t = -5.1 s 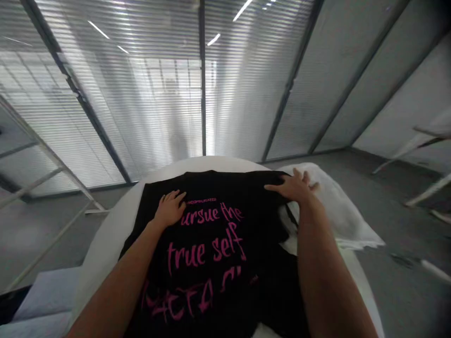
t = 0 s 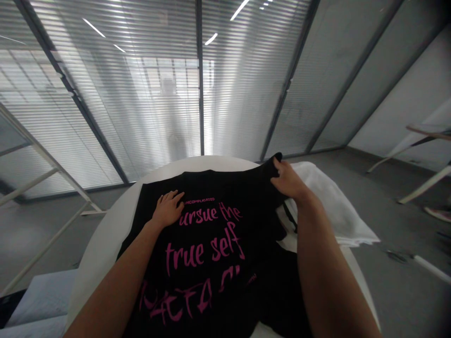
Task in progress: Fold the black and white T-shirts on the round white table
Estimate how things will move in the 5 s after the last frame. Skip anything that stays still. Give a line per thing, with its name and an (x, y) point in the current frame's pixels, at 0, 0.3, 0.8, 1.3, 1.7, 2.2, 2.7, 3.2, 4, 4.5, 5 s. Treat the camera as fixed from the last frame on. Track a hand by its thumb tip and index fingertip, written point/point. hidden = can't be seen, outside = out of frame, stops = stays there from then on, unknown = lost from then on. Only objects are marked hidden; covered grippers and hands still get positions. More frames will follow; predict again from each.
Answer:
black T-shirt with pink lettering: (214, 260) (210, 260) (210, 259) (211, 260) (210, 261) (209, 260) (208, 259) (208, 259) (203, 258) (203, 258) (199, 263)
left hand: (182, 202)/(184, 193) (182, 202)/(184, 193) (182, 202)/(184, 193) (182, 202)/(184, 193) (182, 202)/(184, 193) (182, 201)/(184, 192) (182, 201)/(183, 192) (182, 201)/(183, 192) (215, 179)/(212, 172) (209, 190)/(205, 176) (193, 180)/(192, 166)
right hand: (273, 178)/(270, 159) (241, 196)/(232, 178) (238, 197)/(243, 186) (249, 216)/(251, 198) (248, 217)/(248, 202) (240, 213)/(242, 199) (260, 204)/(263, 198) (254, 195)/(248, 191) (226, 212)/(211, 202) (232, 207)/(220, 197) (210, 221)/(200, 209)

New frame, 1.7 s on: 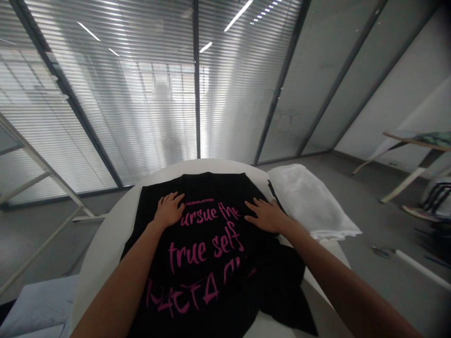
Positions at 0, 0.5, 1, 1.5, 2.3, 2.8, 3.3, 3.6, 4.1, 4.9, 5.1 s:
black T-shirt with pink lettering: (211, 259) (210, 259) (209, 258) (209, 257) (206, 255) (205, 255) (203, 259) (188, 262) (181, 272) (182, 264) (187, 258)
left hand: (183, 203)/(184, 194) (183, 202)/(184, 193) (183, 202)/(184, 193) (183, 202)/(184, 193) (215, 180)/(212, 173) (209, 191)/(205, 178) (195, 181)/(193, 168) (168, 178)/(167, 165) (143, 200)/(144, 189) (153, 208)/(150, 195) (164, 204)/(161, 191)
right hand: (246, 216)/(246, 202) (239, 212)/(240, 199) (257, 203)/(259, 198) (251, 194)/(246, 192) (226, 211)/(212, 202) (232, 206)/(221, 197) (213, 219)/(202, 208) (186, 222)/(173, 208) (142, 259)/(136, 245) (204, 214)/(198, 208) (215, 205)/(209, 204)

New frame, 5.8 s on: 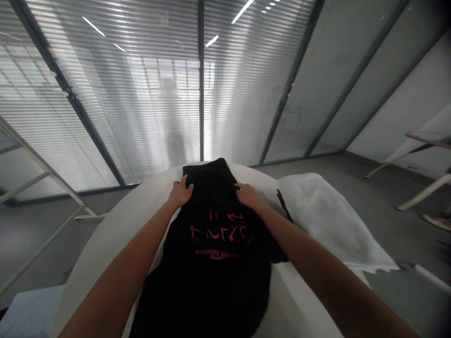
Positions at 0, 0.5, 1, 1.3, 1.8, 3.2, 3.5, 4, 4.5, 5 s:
black T-shirt with pink lettering: (210, 246) (206, 258) (209, 244) (211, 245) (212, 250) stops
left hand: (192, 186)/(186, 176) (195, 229)/(198, 216) (191, 212)/(193, 202) (186, 218)/(190, 209) (175, 238)/(181, 226) (172, 234)/(179, 224) stops
right hand: (239, 191)/(235, 185) (229, 245)/(233, 221) (231, 224)/(230, 206) (234, 241)/(242, 214) (255, 250)/(254, 248) (275, 230)/(278, 225) (273, 232)/(279, 225) (267, 236)/(274, 222) (280, 227)/(283, 214) (274, 227)/(271, 221)

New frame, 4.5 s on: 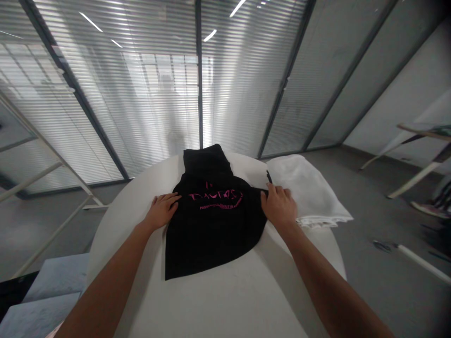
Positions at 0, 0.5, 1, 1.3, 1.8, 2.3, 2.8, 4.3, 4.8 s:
black T-shirt with pink lettering: (211, 215) (210, 215) (209, 213) (209, 213) (205, 213) (207, 214) (206, 215) (207, 221) (207, 227)
left hand: (178, 204)/(182, 197) (177, 203)/(182, 196) (213, 226)/(218, 203) (209, 217)/(215, 210) (174, 189)/(178, 184) (180, 187)/(182, 186) (172, 220)/(175, 219) (174, 238)/(179, 220) (173, 257)/(179, 251)
right hand: (264, 193)/(268, 184) (260, 193)/(258, 190) (225, 215)/(222, 214) (220, 224)/(216, 221) (234, 224)/(224, 199) (253, 207)/(244, 195) (246, 240)/(218, 229) (232, 251)/(220, 244) (238, 260)/(225, 255)

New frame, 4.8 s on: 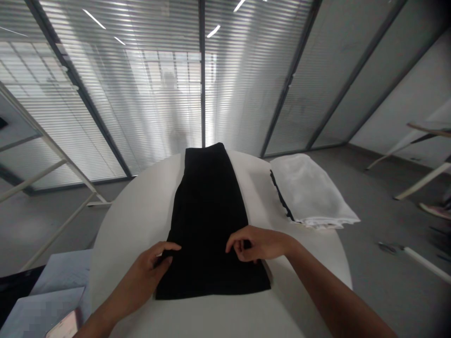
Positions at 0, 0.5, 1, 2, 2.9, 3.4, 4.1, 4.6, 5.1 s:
black T-shirt with pink lettering: (209, 226) (209, 229) (210, 228) (210, 229) (209, 231) (211, 232) (212, 232) (212, 233) (214, 247)
left hand: (174, 256)/(180, 250) (171, 268)/(181, 261) (164, 269)/(177, 268) (192, 207)/(195, 200) (181, 205)/(176, 198) (181, 206)/(177, 198) (180, 207)/(185, 199) (180, 211)/(186, 207) (184, 205)/(181, 197)
right hand: (241, 261)/(227, 254) (236, 230)/(232, 227) (238, 223)/(236, 223) (246, 248)/(233, 219) (262, 274)/(242, 263) (283, 247)/(267, 259) (245, 230)/(238, 222) (248, 227)/(238, 221) (245, 216)/(241, 206)

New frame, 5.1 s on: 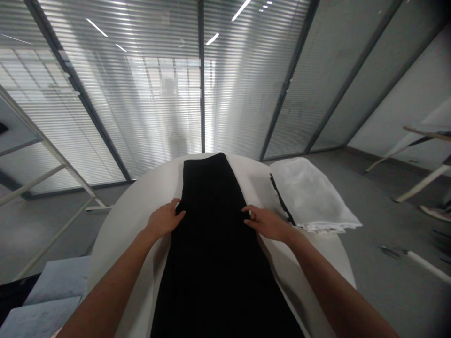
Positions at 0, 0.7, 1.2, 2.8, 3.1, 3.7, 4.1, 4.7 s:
black T-shirt with pink lettering: (215, 253) (216, 258) (218, 262) (218, 271) (218, 270) (218, 264) (218, 270) (219, 271)
left hand: (184, 210)/(181, 202) (187, 211)/(186, 205) (190, 210)/(184, 218) (187, 200)/(187, 201) (193, 203)/(187, 202) (186, 196)/(185, 194) (183, 203)/(182, 201) (185, 194)/(185, 194)
right hand: (246, 220)/(242, 211) (246, 217)/(242, 209) (255, 216)/(248, 210) (253, 199)/(253, 194) (248, 201)/(247, 200) (256, 196)/(256, 194) (265, 196)/(260, 201) (252, 202)/(251, 198)

